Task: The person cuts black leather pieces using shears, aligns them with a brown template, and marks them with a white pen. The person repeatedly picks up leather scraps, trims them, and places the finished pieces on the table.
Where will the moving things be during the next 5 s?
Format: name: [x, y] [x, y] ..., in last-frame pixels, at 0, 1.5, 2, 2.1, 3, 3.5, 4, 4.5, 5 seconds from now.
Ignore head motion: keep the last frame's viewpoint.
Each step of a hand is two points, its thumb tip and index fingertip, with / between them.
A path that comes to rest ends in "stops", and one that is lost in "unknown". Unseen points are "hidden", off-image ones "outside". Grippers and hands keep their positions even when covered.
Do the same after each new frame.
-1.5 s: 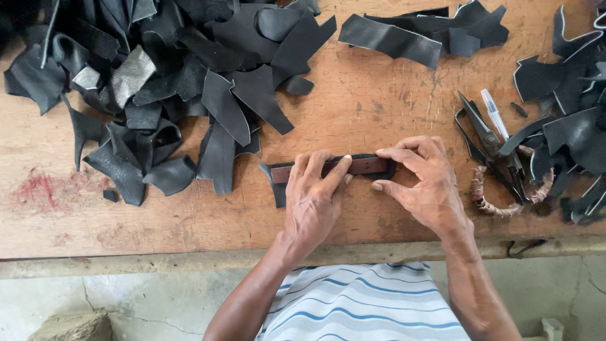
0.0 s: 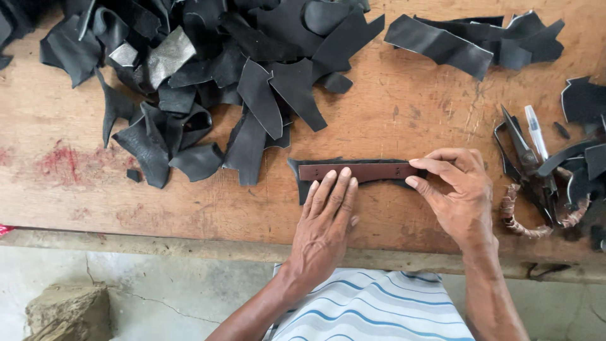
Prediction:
left hand: [354, 218]/[353, 180] [345, 217]/[335, 180] [344, 217]/[334, 180] [344, 216]/[334, 180] [367, 211]/[377, 174] [368, 214]/[384, 175] [364, 216]/[388, 176] [370, 212]/[385, 173] [370, 212]/[385, 174]
right hand: [408, 182]/[414, 160] [402, 183]/[407, 160] [401, 184]/[406, 161] [401, 184]/[407, 161] [412, 193]/[429, 153] [421, 193]/[434, 158] [421, 194]/[435, 158] [420, 196]/[433, 158] [416, 194]/[429, 158]

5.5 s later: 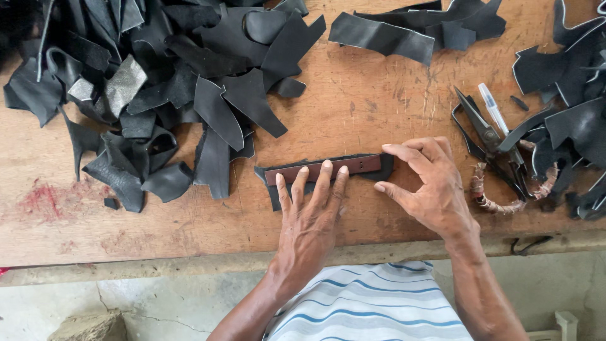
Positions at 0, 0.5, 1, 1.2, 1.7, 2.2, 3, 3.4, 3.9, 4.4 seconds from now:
white pen: [493, 109] [493, 109] [493, 109] [493, 109] [493, 109] [493, 109] [493, 109] [493, 109] [493, 109] [484, 98]
left hand: [337, 212]/[344, 172] [339, 210]/[344, 171] [336, 210]/[339, 171] [332, 212]/[341, 174] [333, 213]/[342, 174] [338, 210]/[346, 171] [348, 208]/[349, 170] [351, 208]/[352, 168] stops
right hand: [377, 191]/[385, 150] [378, 187]/[379, 155] [367, 190]/[375, 143] [368, 192]/[380, 141] [370, 189]/[383, 131] [367, 190]/[382, 130] [369, 190]/[383, 131] [369, 187]/[381, 131] [378, 180]/[397, 140] [487, 99]/[499, 97]

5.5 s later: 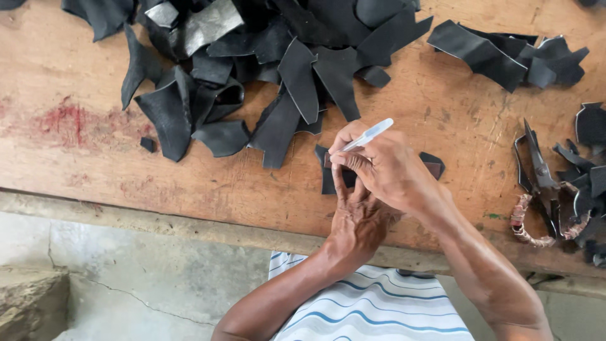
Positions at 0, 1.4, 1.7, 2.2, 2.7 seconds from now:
white pen: [365, 137] [353, 136] [377, 145] [436, 156] [487, 162]
left hand: [388, 216]/[401, 179] [393, 214]/[405, 181] [402, 217]/[405, 179] [411, 222]/[415, 170] [411, 219]/[422, 171]
right hand: [336, 158]/[337, 155] [330, 151]/[329, 145] [348, 156]/[344, 147] [403, 163]/[398, 154] [452, 169]/[445, 157]

